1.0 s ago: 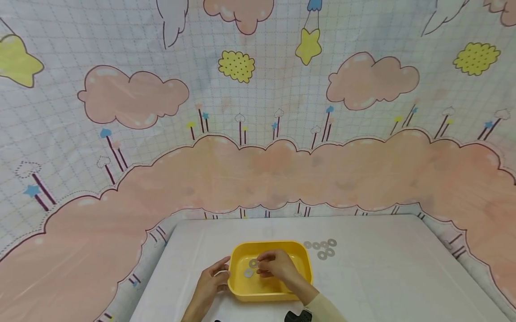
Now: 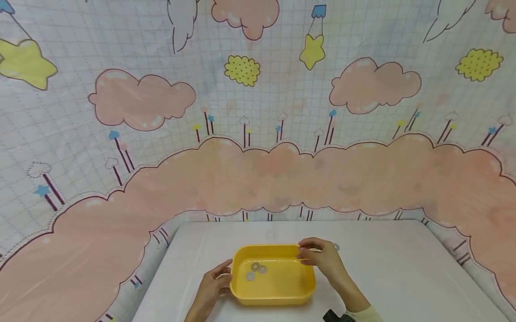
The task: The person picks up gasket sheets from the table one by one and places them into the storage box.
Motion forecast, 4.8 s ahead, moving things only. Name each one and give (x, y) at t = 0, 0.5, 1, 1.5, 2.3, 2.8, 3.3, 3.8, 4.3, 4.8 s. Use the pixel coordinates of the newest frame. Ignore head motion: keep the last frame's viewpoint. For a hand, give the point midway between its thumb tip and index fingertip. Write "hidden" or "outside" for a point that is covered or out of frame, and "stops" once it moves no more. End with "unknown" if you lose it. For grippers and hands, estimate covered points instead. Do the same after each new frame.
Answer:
right hand: (294, 247) (315, 242) (327, 235) (334, 236) (335, 236) (332, 238) (330, 240) (329, 241) (336, 244) (341, 244)

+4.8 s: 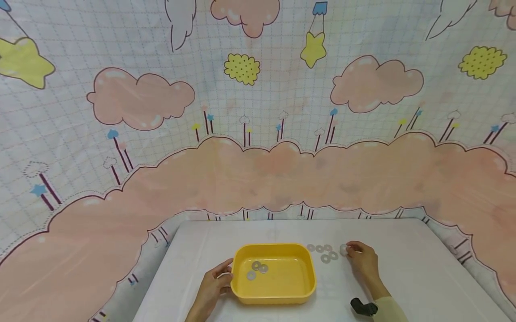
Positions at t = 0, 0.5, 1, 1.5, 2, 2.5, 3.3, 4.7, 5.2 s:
silver metal ring gasket: (343, 250) (345, 250) (344, 249) (337, 240) (325, 236) (310, 238) (286, 248) (267, 268) (267, 273)
right hand: (342, 247) (341, 245) (341, 245) (336, 238) (323, 234) (308, 236) (284, 245) (265, 265) (263, 271)

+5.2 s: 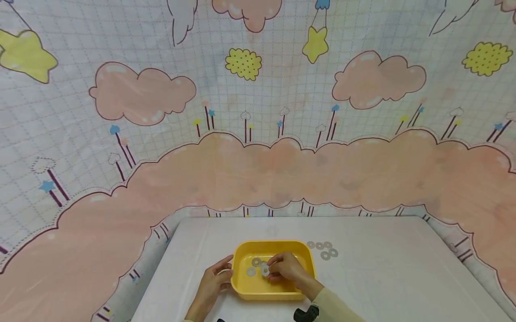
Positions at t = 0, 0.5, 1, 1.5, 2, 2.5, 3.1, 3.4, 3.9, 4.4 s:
right hand: (262, 268) (264, 268) (273, 256) (281, 249) (298, 240) (317, 236) (330, 237) (332, 238) (335, 242) (333, 247)

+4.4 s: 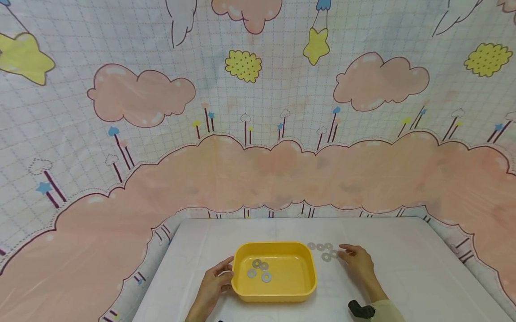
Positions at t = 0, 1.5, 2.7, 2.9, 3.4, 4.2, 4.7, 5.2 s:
silver metal ring gasket: (335, 254) (340, 254) (340, 248) (339, 246) (332, 243) (308, 243) (294, 247) (280, 253)
right hand: (335, 250) (336, 253) (338, 244) (336, 243) (330, 240) (306, 241) (293, 244) (278, 250)

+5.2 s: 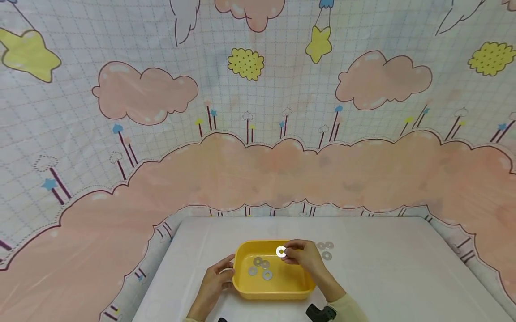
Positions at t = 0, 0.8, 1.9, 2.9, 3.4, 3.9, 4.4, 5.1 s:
silver metal ring gasket: (281, 251) (262, 267) (257, 281) stops
right hand: (279, 248) (259, 263) (256, 276) (275, 251) (294, 245) (314, 242) (325, 241) (332, 243)

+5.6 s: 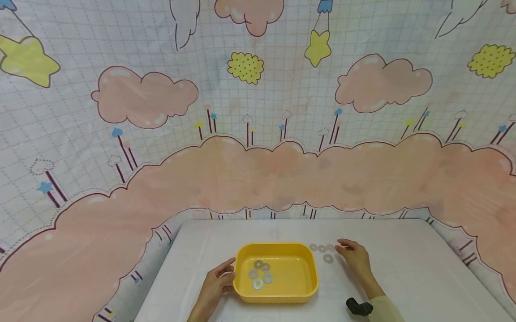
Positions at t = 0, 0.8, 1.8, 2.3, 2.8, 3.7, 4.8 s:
silver metal ring gasket: (330, 247) (330, 247) (334, 251) (339, 255) (343, 254) (326, 250) (294, 254)
right hand: (332, 244) (327, 246) (329, 251) (336, 251) (339, 249) (324, 246) (291, 250)

